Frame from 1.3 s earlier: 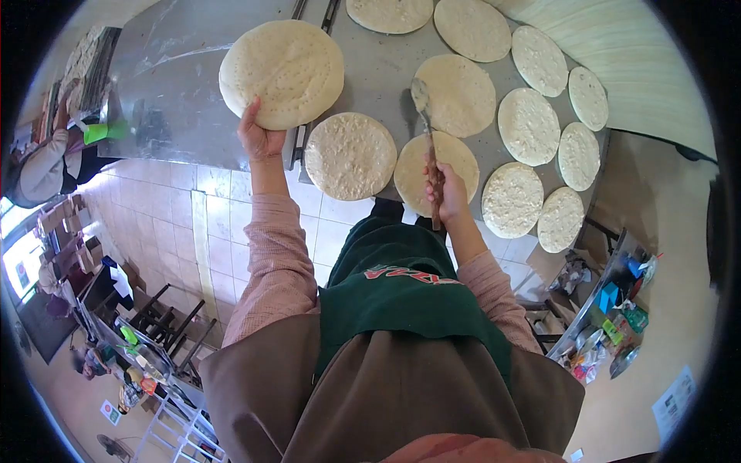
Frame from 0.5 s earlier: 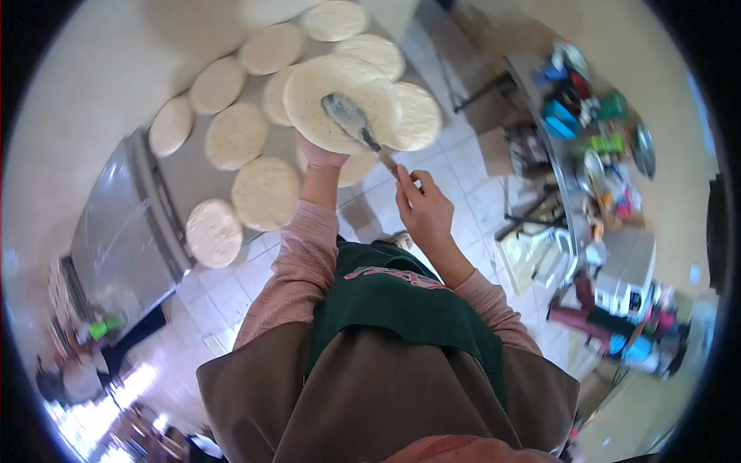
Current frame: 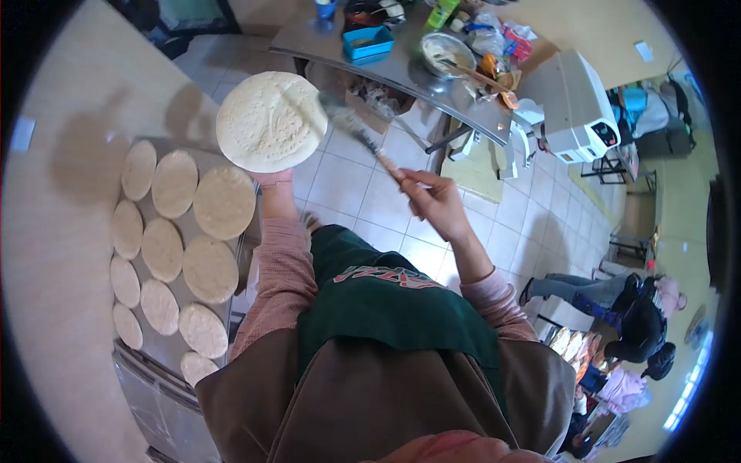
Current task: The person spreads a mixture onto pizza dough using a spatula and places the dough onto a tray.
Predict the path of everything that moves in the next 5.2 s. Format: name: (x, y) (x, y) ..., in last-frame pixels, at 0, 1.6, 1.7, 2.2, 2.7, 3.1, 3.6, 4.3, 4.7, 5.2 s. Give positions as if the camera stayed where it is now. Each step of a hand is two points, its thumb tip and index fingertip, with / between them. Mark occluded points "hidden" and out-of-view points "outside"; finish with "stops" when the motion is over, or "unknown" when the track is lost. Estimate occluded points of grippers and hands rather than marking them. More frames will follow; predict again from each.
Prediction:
round pizza dough base: (271, 122) (388, 52) (388, 54) (388, 57) (388, 60) hidden hidden (375, 42) (405, 47) (423, 35)
metal spatula with wooden handle: (370, 145) (465, 64) (470, 70) (463, 69) (469, 68) (460, 64) (447, 73) (455, 77) (472, 67) (479, 64)
left hand: (224, 155)/(245, 123) (375, 54)/(394, 46) (373, 58)/(388, 48) unknown
right hand: (403, 186)/(395, 178) (476, 68)/(480, 77) (472, 68)/(478, 77) (468, 64)/(465, 74) (476, 61)/(476, 69) (479, 71)/(471, 66) (457, 80)/(454, 78) (468, 85)/(458, 86) (484, 80)/(476, 78) (501, 88)/(497, 75)

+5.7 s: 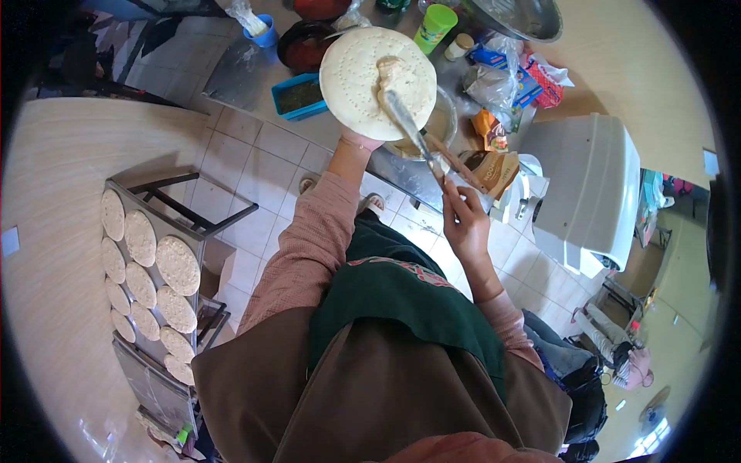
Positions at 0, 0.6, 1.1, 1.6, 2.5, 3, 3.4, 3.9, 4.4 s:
round pizza dough base: (377, 83) (379, 86) (385, 86) (386, 78) (390, 79) (383, 81) (383, 92) (381, 93) (369, 100)
metal spatula with wooden handle: (426, 154) (407, 155) (412, 154) (441, 157) (456, 168) (466, 163) (481, 155) (470, 170) (449, 174)
left hand: (339, 87)/(374, 69) (341, 85)/(375, 70) (339, 84)/(376, 65) (337, 74)/(377, 55) (337, 72)/(380, 52) (327, 79)/(370, 54) (328, 91)/(374, 68) (327, 95)/(369, 71) (314, 102)/(354, 78)
right hand: (450, 195)/(450, 177) (436, 193)/(434, 174) (436, 192)/(435, 172) (455, 203)/(456, 186) (479, 211)/(479, 195) (484, 201)/(483, 186) (485, 193)/(486, 175) (474, 204)/(481, 189) (468, 211)/(459, 196)

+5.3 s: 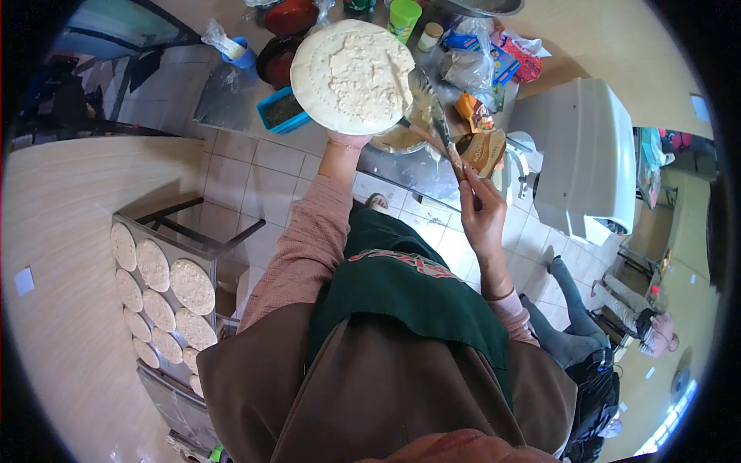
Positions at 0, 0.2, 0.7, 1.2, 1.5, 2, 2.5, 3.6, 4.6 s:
round pizza dough base: (352, 76) (359, 68) (353, 62) (342, 58) (350, 55) (357, 51) (351, 50) (361, 65) (363, 65)
metal spatula with wooden handle: (449, 146) (440, 123) (401, 93) (371, 116) (380, 104) (379, 102) (357, 107) (367, 100) (405, 92)
left hand: (320, 87)/(354, 63) (318, 73)/(351, 52) (305, 65)/(339, 45) (300, 58)/(333, 37) (299, 59)/(333, 35) (303, 64)/(337, 36) (304, 54)/(335, 30) (307, 72)/(342, 48) (309, 74)/(344, 47)
right hand: (463, 185)/(464, 168) (454, 162)/(456, 144) (413, 134)/(413, 110) (398, 155)/(393, 132) (404, 147)/(399, 123) (404, 136)/(396, 110) (397, 136)/(383, 113) (416, 125)/(403, 105) (436, 141)/(426, 119)

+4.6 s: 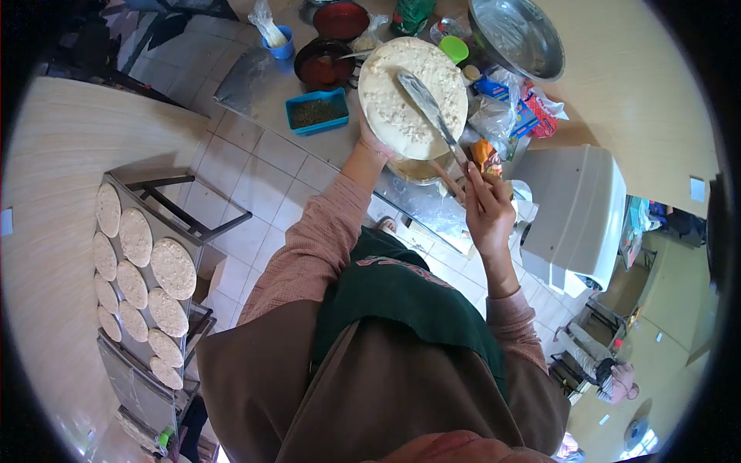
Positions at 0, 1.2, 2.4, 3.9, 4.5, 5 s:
round pizza dough base: (412, 97) (430, 95) (435, 92) (397, 87) (361, 93) (360, 90)
metal spatula with wooden handle: (449, 139) (486, 167) (493, 195) (458, 187) (437, 157) (429, 175)
left hand: (359, 91)/(397, 74) (391, 82)/(422, 68) (388, 83)/(430, 70) (358, 78)/(389, 58) (329, 91)/(356, 75) (326, 90)/(352, 75)
right hand: (465, 189)/(463, 170) (497, 210)/(500, 191) (503, 228)/(508, 213) (477, 222)/(476, 209) (444, 173)/(444, 169) (446, 191)/(443, 184)

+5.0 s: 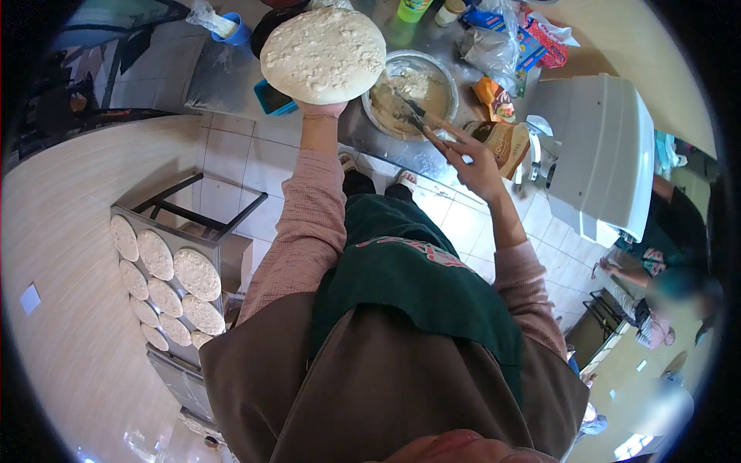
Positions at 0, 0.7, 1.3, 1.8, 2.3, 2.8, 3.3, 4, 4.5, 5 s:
round pizza dough base: (323, 56) (377, 59) (393, 54) hidden hidden hidden hidden hidden hidden hidden
metal spatula with wooden handle: (426, 132) (456, 159) (480, 168) (510, 147) (527, 129) (526, 140) (531, 122) (527, 129) (530, 148) (531, 146)
left hand: (283, 67)/(311, 41) (331, 63)/(372, 34) (347, 61)/(388, 28) unknown
right hand: (449, 148)/(445, 139) (473, 195)/(474, 181) (486, 202)/(491, 189) (510, 187)/(518, 173) (528, 162)/(536, 146) (530, 166)/(537, 151) (537, 153)/(540, 138) (535, 157)/(538, 142) (536, 178)/(542, 166) (540, 179)/(545, 166)

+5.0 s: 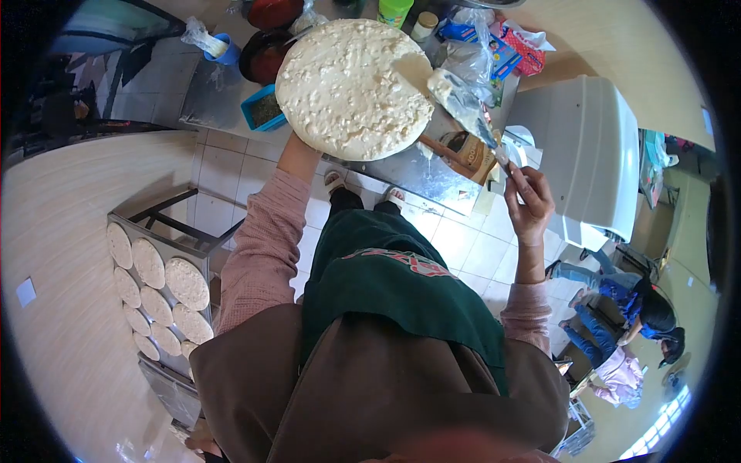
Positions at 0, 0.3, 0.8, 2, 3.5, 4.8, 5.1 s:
metal spatula with wooden handle: (494, 148) (480, 171) (462, 160) (445, 158) (414, 181) (431, 162) (422, 131)
right hand: (507, 181)/(508, 167) (495, 198)/(495, 183) (474, 192)/(476, 176) (462, 187)/(460, 173) (433, 213)/(432, 198) (446, 200)/(448, 185) (448, 158)/(448, 143)

